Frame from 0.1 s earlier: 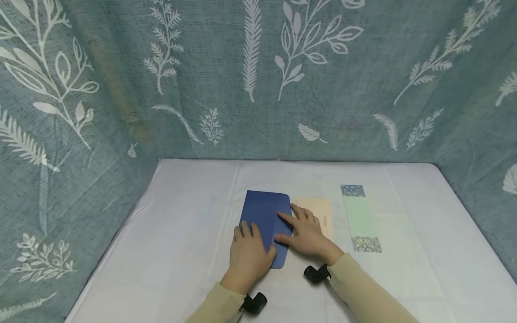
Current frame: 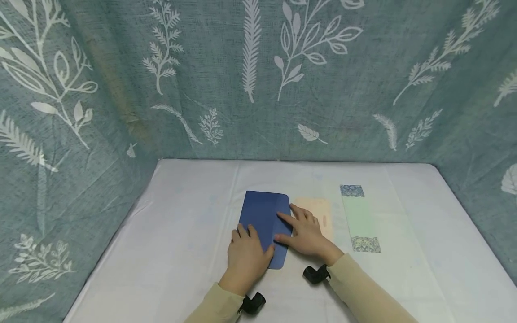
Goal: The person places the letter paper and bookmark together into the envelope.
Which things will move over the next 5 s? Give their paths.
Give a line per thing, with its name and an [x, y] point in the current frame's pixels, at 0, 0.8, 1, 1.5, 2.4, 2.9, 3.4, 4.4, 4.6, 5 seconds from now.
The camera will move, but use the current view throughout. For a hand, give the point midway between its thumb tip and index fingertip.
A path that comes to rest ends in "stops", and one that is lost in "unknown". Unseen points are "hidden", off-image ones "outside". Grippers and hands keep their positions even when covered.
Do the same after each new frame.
cream letter paper: [313, 222] [313, 222] [313, 222] [313, 222] [313, 221] [313, 222] [313, 224] [320, 216] [322, 210] [314, 210]
right hand: [267, 222] [296, 209] [311, 208] [322, 209] [310, 207] [310, 209] [311, 209] [325, 195] [329, 191] [321, 191]

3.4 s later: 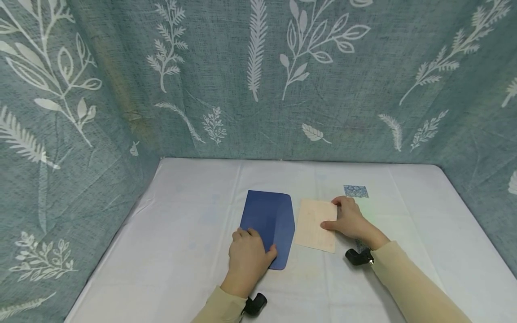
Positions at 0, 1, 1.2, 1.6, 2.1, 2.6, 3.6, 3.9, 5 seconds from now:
cream letter paper: [317, 225] [324, 217] [326, 212] [318, 212] [306, 217] [295, 223] [290, 234] [285, 236] [282, 237]
right hand: [314, 211] [329, 196] [333, 192] [325, 192] [311, 195] [298, 200] [286, 211] [283, 212] [283, 216]

